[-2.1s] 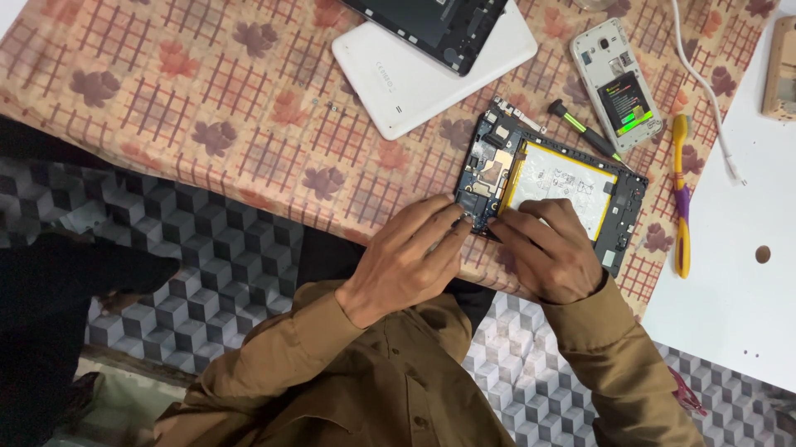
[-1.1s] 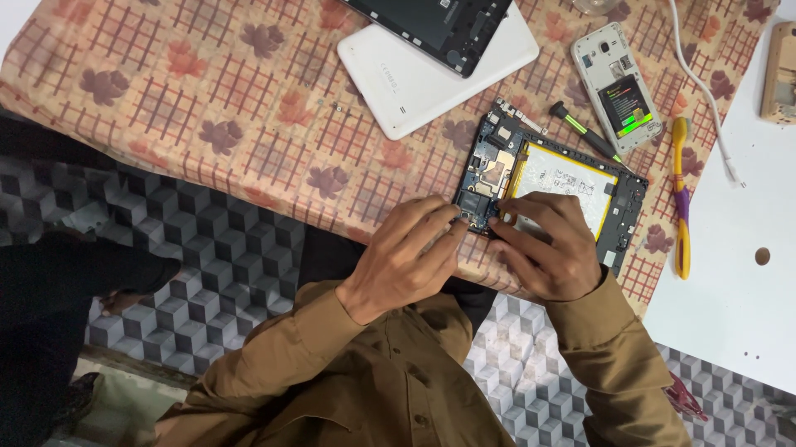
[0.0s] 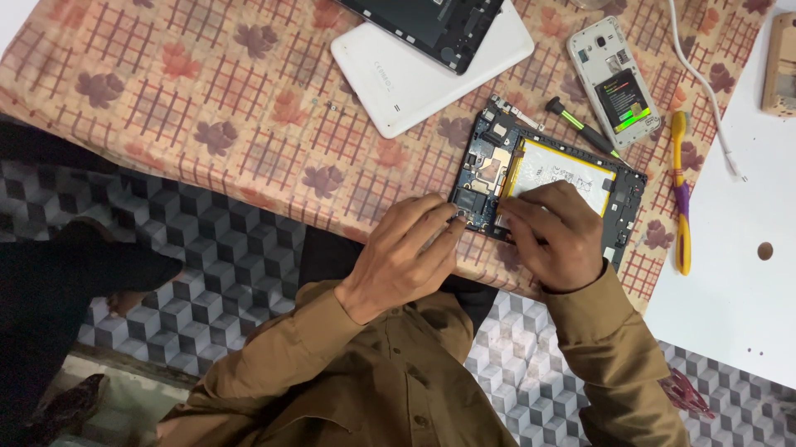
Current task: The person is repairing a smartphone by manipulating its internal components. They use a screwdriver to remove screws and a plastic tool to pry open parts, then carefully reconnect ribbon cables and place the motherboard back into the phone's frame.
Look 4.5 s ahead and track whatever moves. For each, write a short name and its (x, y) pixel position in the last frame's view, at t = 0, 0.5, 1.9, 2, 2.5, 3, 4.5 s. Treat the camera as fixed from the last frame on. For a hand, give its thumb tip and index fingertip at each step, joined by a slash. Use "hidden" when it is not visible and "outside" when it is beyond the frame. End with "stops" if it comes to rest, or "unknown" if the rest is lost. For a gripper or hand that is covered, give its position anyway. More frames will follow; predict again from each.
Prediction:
left hand: (450, 240)/(455, 221) (451, 236)/(455, 217) (448, 230)/(448, 223) (449, 231)/(449, 222) (448, 231)/(446, 222) (447, 231)/(447, 221) (465, 245)/(465, 228)
right hand: (513, 211)/(506, 203) (512, 218)/(509, 209) (515, 229)/(499, 216) (511, 235)/(498, 219) (512, 239)/(493, 218) (501, 249)/(494, 221) (501, 243)/(488, 219)

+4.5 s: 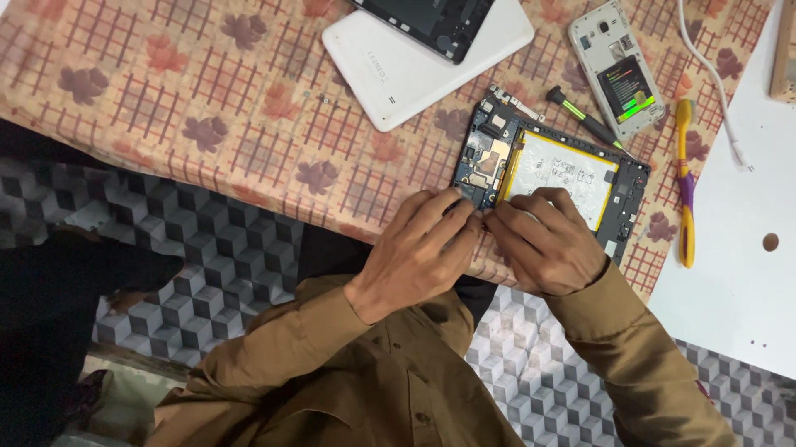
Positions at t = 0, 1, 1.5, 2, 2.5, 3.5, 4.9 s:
small orange ribbon cable: hidden hidden (485, 216) (495, 221) (510, 211) (504, 210) (509, 204)
left hand: (468, 239)/(468, 222) (469, 240)/(471, 221) (468, 242)/(468, 222) (477, 232)/(475, 224) (496, 207)/(492, 198) (489, 208)/(487, 198) (506, 188)/(525, 169)
right hand: (505, 237)/(491, 212) (508, 236)/(493, 214) (496, 228)/(492, 223) (517, 229)/(502, 215) (522, 215)/(515, 199) (520, 219)/(505, 217) (557, 210)/(551, 195)

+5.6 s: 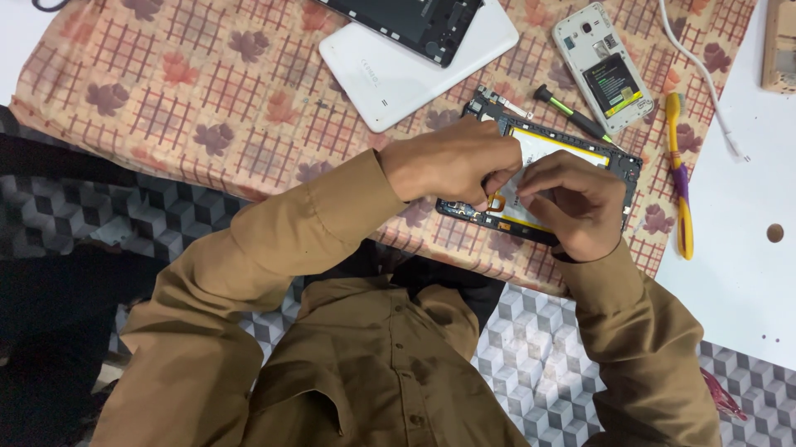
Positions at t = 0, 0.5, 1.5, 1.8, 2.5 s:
left hand: (488, 210)/(486, 184) (497, 197)/(520, 166) (458, 203)/(463, 191) (441, 211)/(437, 201) (448, 225)/(450, 189)
right hand: (527, 204)/(524, 192) (531, 209)/(516, 201) (508, 235)/(484, 211) (507, 239)/(476, 210) (493, 234)/(476, 206)

